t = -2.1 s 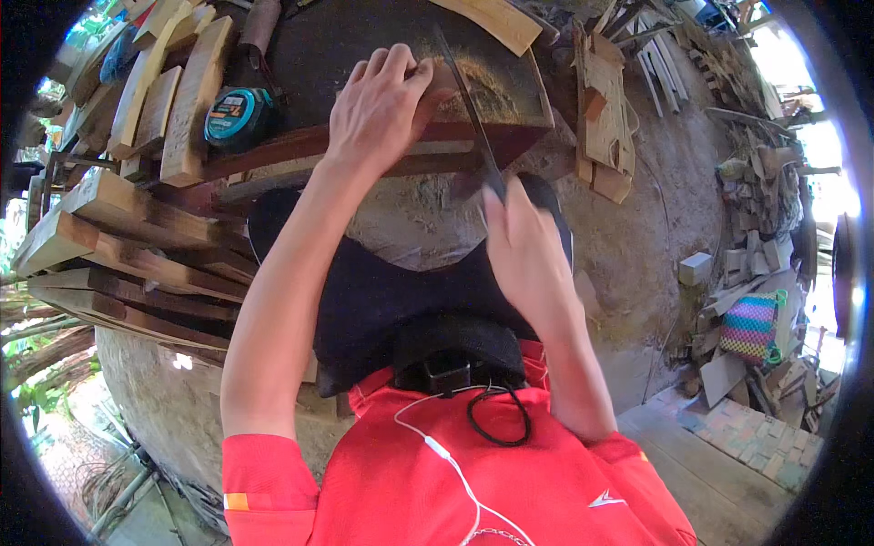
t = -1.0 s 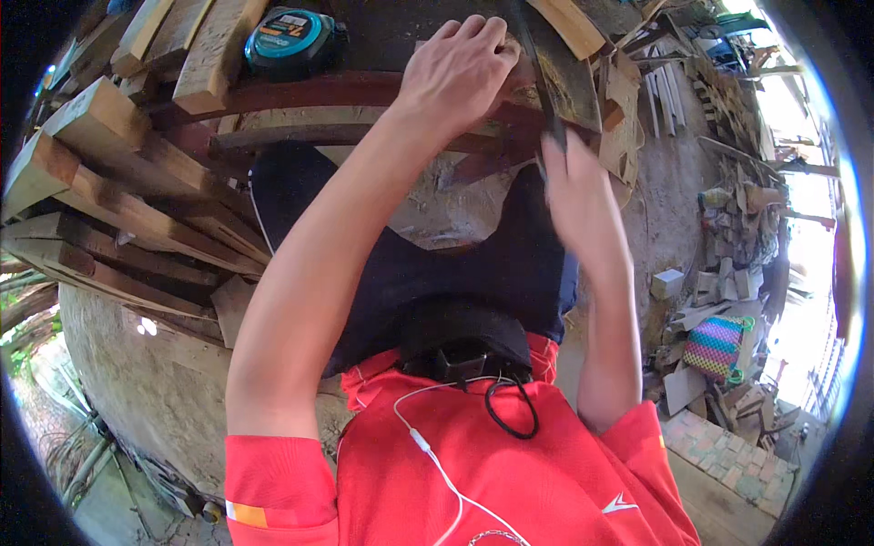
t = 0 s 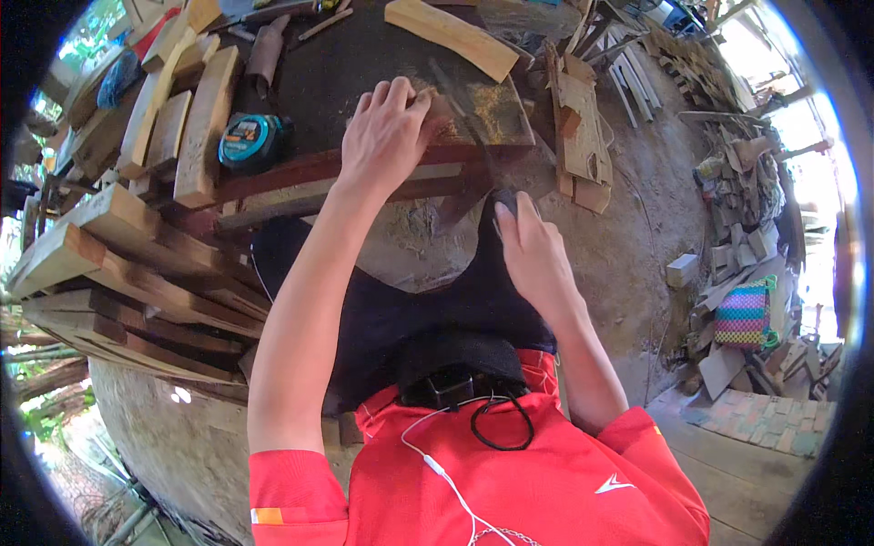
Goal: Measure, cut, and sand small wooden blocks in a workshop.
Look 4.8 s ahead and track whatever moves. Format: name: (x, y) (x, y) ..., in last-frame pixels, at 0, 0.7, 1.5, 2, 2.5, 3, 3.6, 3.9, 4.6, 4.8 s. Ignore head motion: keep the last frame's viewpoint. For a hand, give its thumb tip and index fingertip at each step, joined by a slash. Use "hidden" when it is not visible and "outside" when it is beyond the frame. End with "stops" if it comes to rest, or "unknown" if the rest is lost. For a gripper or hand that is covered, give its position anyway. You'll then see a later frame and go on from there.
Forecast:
small wooden block: (429, 104) (420, 69) (445, 85) (456, 88) (455, 87) (465, 94) (469, 99) (498, 108) (513, 146) (514, 145)
hand saw with black handle: (474, 134) (504, 124) (536, 78) (626, 118) (587, 110) (519, 118) (589, 105) (541, 102) (545, 111) (553, 110)
left hand: (442, 120)/(427, 97) (421, 89)/(410, 54) (422, 62)/(441, 91) (430, 58)/(441, 102) (433, 56)/(437, 96) (448, 61)/(444, 98) (454, 57)/(463, 104) (477, 59)/(503, 108) (508, 115)/(515, 105) (508, 108)/(504, 115)
right hand: (508, 216)/(519, 213) (526, 221)/(529, 218) (578, 214)/(562, 201) (591, 202)/(563, 197) (589, 203)/(567, 195) (586, 200)/(563, 197) (596, 207)/(568, 206) (581, 237)/(539, 239) (579, 238)/(537, 251) (586, 237)/(541, 249)

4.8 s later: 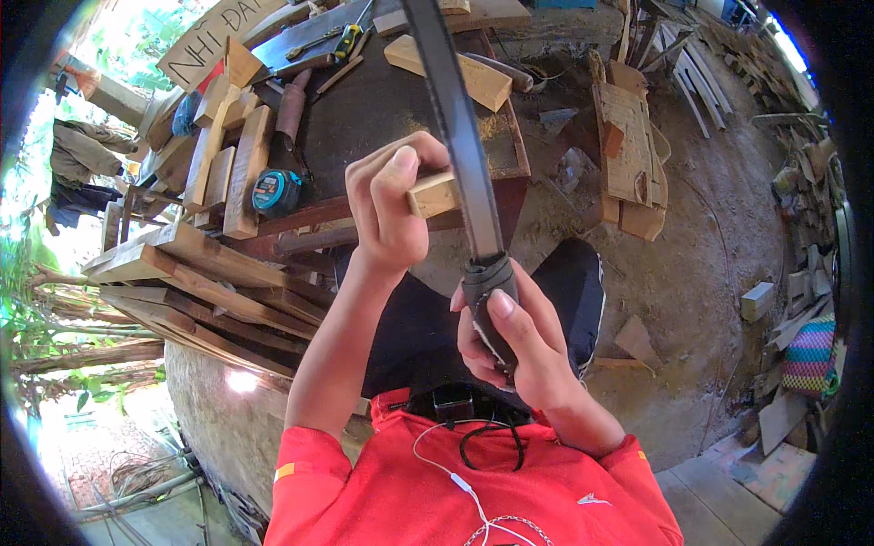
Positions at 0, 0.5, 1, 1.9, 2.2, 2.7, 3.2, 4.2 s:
small wooden block: (433, 195) (442, 209) (450, 209) (452, 211) (469, 212) (424, 186) (449, 187) (440, 155)
hand saw with black handle: (463, 153) (466, 157) (491, 151) (474, 148) (489, 159) (437, 170) (404, 172) (412, 148)
left hand: (415, 162)/(426, 166) (454, 181)/(428, 157) (414, 173)/(430, 186) (424, 177)/(436, 186) (436, 168)/(441, 170) (436, 166)/(425, 154) (426, 175)/(420, 176) (499, 253)/(441, 165)
right hand: (498, 289)/(459, 298) (495, 289)/(456, 300) (516, 269)/(472, 277) (508, 277)/(471, 292) (510, 286)/(477, 300) (490, 292)/(454, 313) (461, 299)/(430, 324) (529, 276)/(556, 215)

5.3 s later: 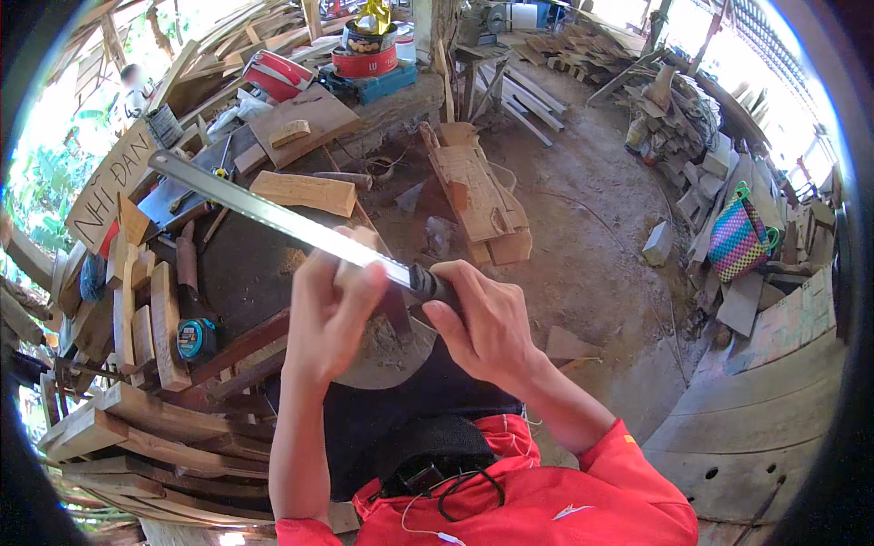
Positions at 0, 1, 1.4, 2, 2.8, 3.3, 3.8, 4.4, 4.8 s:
small wooden block: (355, 248) (329, 269) (349, 277) (347, 283) (346, 291) (245, 291) (255, 294) (240, 307) (259, 294)
hand saw with black handle: (314, 235) (309, 239) (257, 240) (263, 259) (263, 283) (341, 253) (319, 277) (384, 278) (387, 294)
left hand: (371, 260)/(366, 265) (387, 296)/(347, 268) (411, 316)/(360, 278) (413, 320)/(361, 290) (416, 313)/(355, 298) (345, 304)/(276, 281) (319, 326)/(283, 274) (296, 314)/(258, 286) (311, 322)/(272, 283)
right hand: (425, 304)/(441, 280) (423, 311)/(435, 285) (390, 311)/(401, 276) (389, 318)/(405, 278) (395, 319)/(410, 279) (441, 306)/(455, 273) (436, 314)/(450, 276) (486, 305)/(496, 273) (487, 314)/(496, 278)

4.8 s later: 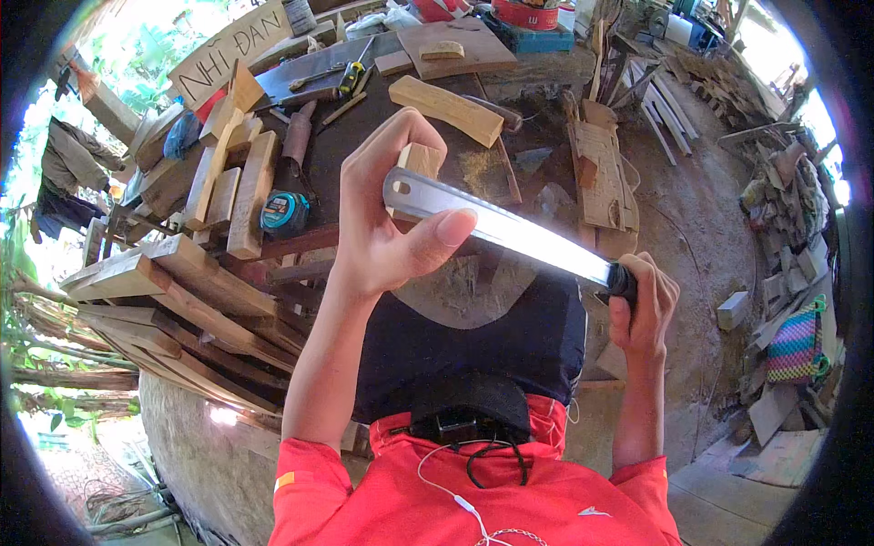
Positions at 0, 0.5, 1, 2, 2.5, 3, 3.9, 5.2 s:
small wooden block: (414, 175) (470, 203) (515, 217) (543, 214) (539, 217) (537, 218) (525, 208) (528, 208)
hand saw with black handle: (516, 233) (471, 246) (444, 234) (438, 205) (435, 213) (435, 217) (449, 210) (435, 195)
left hand: (474, 223)/(424, 172) (532, 265)/(461, 199) (565, 275)/(503, 210) (586, 274)/(534, 219) (580, 263)/(527, 212) (578, 261)/(521, 210) (576, 271)/(525, 198) (553, 261)/(524, 203)
right hand: (606, 293)/(622, 262) (577, 291)/(602, 260) (558, 284)/(585, 248) (561, 271)/(585, 236) (560, 275)/(585, 239) (560, 273)/(588, 238) (567, 273)/(589, 242) (562, 281)/(585, 253)

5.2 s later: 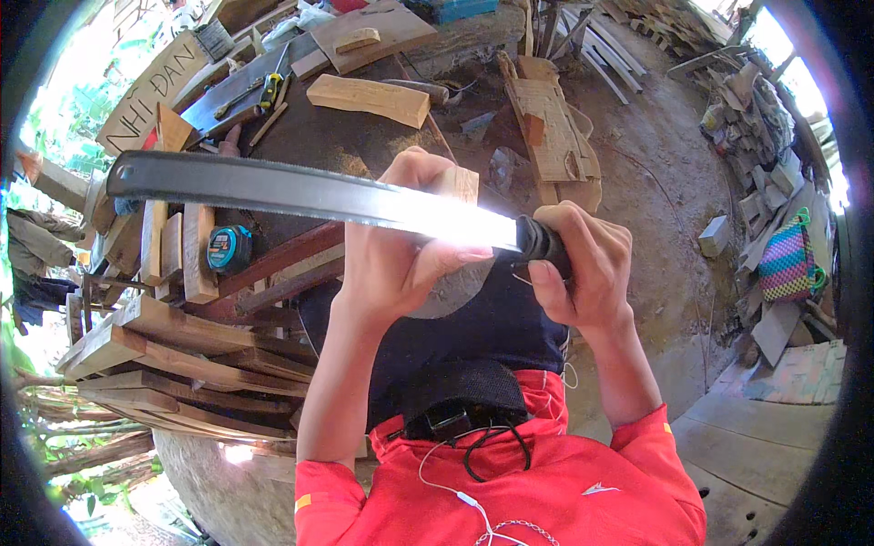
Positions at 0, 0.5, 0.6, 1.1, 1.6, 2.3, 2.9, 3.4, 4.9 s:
small wooden block: (455, 192) (444, 201) (443, 200) (445, 204) (442, 201) (438, 210) (441, 221) (378, 291) (193, 275)
hand saw with black handle: (355, 201) (349, 222) (349, 229) (348, 222) (351, 217) (444, 117) (428, 130) (425, 169) (247, 220)
left hand: (494, 247)/(452, 186) (498, 264)/(441, 175) (498, 266)/(437, 175) (499, 267)/(445, 190) (490, 262)/(439, 195) (504, 277)/(445, 211) (508, 289)/(456, 226) (412, 296)/(386, 298) (213, 236)/(216, 235)
right hand: (515, 261)/(536, 224) (517, 269)/(535, 232) (517, 270)/(535, 234) (516, 268)/(540, 231) (514, 266)/(540, 228) (522, 220)/(544, 207) (516, 227)/(530, 221) (479, 219)/(490, 197) (297, 329)/(298, 350)

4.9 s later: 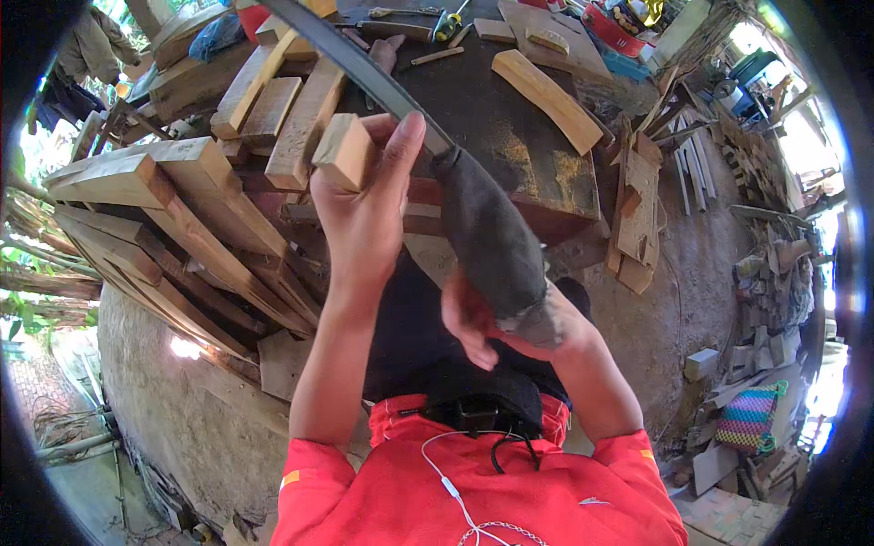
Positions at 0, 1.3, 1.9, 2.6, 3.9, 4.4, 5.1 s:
small wooden block: (344, 152) (233, 105) hidden hidden (377, 15) (367, 33) hidden
hand saw with black handle: (423, 134) (309, 112) (255, 79) (258, 108) (303, 103) stops
dark gray sandpaper sheet: hidden (639, 274) (638, 279) (630, 301) (721, 303) (621, 378) (620, 366)
left hand: (412, 127)/(407, 127) (282, 82)/(277, 93) (233, 50)/(226, 62) (239, 76)/(227, 87) (369, 30)/(375, 2) (366, 47)/(365, 20) (400, 26)/(381, 1)
right hand: (497, 289)/(439, 304) (657, 274)/(610, 286) (657, 285)/(614, 292) (623, 322)/(612, 311) (696, 354)/(697, 355) (644, 380)/(642, 380) (644, 366)/(645, 372)

